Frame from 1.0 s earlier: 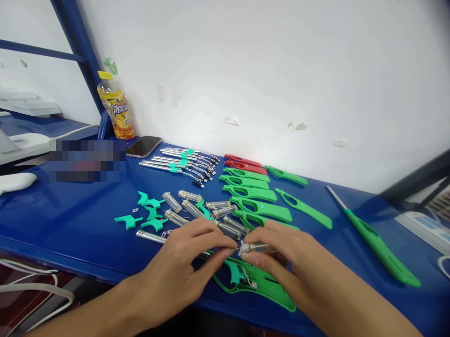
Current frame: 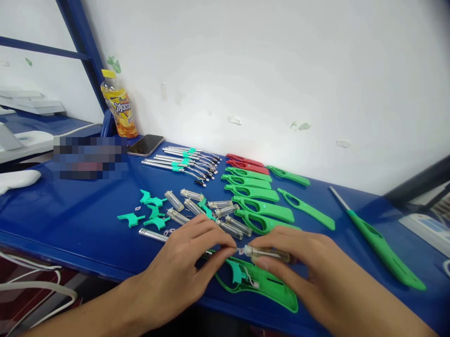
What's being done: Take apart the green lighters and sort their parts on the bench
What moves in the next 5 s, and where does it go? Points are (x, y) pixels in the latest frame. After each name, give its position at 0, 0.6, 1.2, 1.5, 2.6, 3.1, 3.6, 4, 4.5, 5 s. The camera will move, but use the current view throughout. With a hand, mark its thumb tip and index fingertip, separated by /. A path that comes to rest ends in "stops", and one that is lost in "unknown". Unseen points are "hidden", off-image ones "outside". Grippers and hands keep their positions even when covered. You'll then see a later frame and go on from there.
right hand: (254, 255)/(245, 261) (252, 257)/(241, 259) (252, 257)/(242, 262) (256, 255)/(246, 253) (253, 254)/(246, 267) (251, 254)/(242, 265) (257, 256)/(246, 256) (254, 255)/(243, 261) (253, 260)/(248, 272) (251, 261)/(237, 260)

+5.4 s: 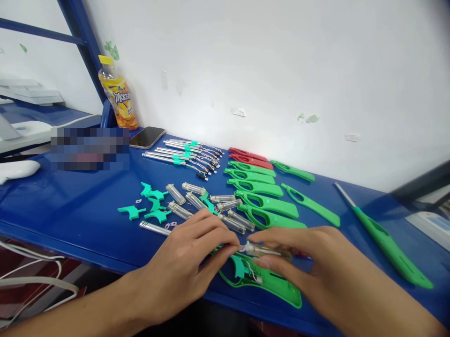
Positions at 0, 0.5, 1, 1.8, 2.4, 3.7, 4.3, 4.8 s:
clear lighter fuel tank: (268, 251) (269, 252) (268, 255) (268, 259) (267, 266) (265, 269) stops
left hand: (233, 241)/(241, 250) (238, 249)/(244, 252) (234, 247)/(243, 254) (237, 254)/(244, 263) (241, 257)/(247, 266) (241, 260)/(242, 272) (244, 262)/(244, 267) (241, 260)/(243, 266)
right hand: (255, 255)/(243, 248) (254, 253)/(248, 264) (252, 258)/(257, 281) (255, 261)/(265, 290) (253, 273)/(258, 295) (252, 274)/(257, 296) (253, 274)/(261, 298) (253, 274)/(262, 299)

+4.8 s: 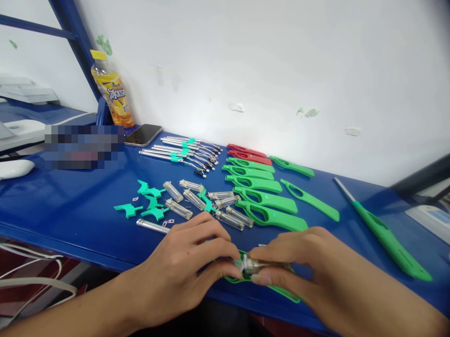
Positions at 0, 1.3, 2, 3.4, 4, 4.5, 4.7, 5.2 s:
clear lighter fuel tank: (264, 266) (270, 254) (270, 254) (268, 255) (275, 252) (278, 259) stops
left hand: (238, 256)/(240, 262) (232, 242)/(240, 249) (234, 246)/(242, 254) (237, 251)/(242, 254) (232, 247)/(246, 241) (241, 260)/(243, 255) (241, 258)/(245, 255) (243, 259)/(243, 262)
right hand: (252, 270)/(260, 294) (254, 258)/(252, 273) (252, 258)/(248, 271) (250, 260)/(246, 275) (257, 254)/(253, 262) (265, 262)/(264, 267) (267, 262)/(264, 260) (269, 260)/(263, 265)

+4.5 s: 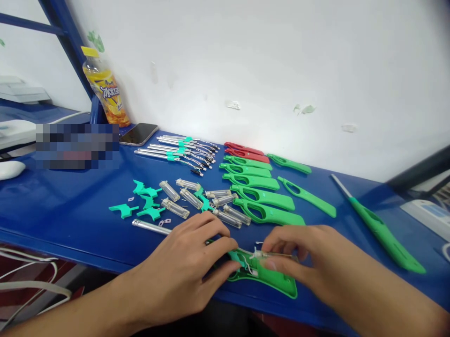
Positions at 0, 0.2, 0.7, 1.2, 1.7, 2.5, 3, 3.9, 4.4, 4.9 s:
clear lighter fuel tank: (275, 256) (275, 257) (274, 260) (272, 262) (271, 267) (268, 266) (268, 267) (267, 266) (268, 266) (271, 269)
left hand: (238, 259)/(241, 253) (238, 256)/(242, 254) (240, 258)/(240, 260) (241, 263)/(241, 261) (246, 272)/(241, 260) (245, 273)/(240, 262) (244, 273)/(240, 261) (242, 278)/(246, 266) (242, 279)/(248, 271) (244, 277)/(251, 264)
right hand: (262, 259)/(262, 264) (264, 260)/(261, 258) (266, 258)/(260, 263) (267, 258)/(266, 268) (271, 265)/(262, 262) (273, 263)/(266, 271) (267, 263)/(264, 261) (268, 270)/(266, 266) (265, 270)/(262, 262) (322, 204)/(315, 194)

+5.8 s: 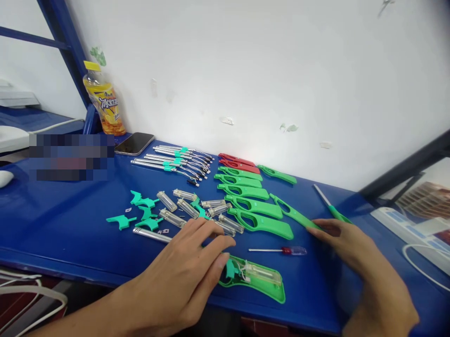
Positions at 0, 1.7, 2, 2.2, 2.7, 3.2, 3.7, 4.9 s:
green lighter casing half: (298, 216) (325, 206) (295, 227) (276, 246) (264, 249) (264, 271) (253, 272) (249, 271)
left hand: (219, 254)/(238, 251) (215, 250)/(238, 248) (212, 239)/(227, 208) (216, 246)/(231, 243) (215, 240)/(230, 239) (212, 247)/(236, 239) (235, 283)/(236, 252) (235, 282)/(231, 260)
right hand: (308, 226)/(309, 225) (336, 209)/(335, 234) (307, 223)/(313, 234) (298, 241)/(301, 250) (292, 243)/(294, 249) (276, 285)/(271, 270) (263, 289)/(255, 272) (260, 288)/(252, 268)

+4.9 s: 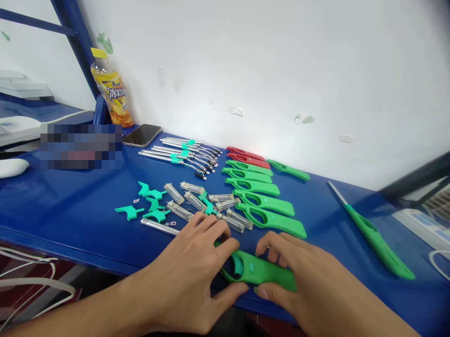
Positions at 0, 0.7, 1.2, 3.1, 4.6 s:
green lighter body with metal wand: (247, 277) (247, 276) (246, 277) (251, 275) (277, 263)
green lighter casing half: (259, 269) (256, 269) (256, 269) (260, 267) (291, 253)
left hand: (243, 279)/(240, 257) (242, 280)/(237, 260) (241, 282)/(235, 261) (203, 250)/(219, 251) (217, 234)/(231, 226)
right hand: (269, 286)/(261, 265) (265, 288)/(260, 268) (262, 285)/(259, 267) (265, 283)/(255, 268) (283, 258)/(274, 231)

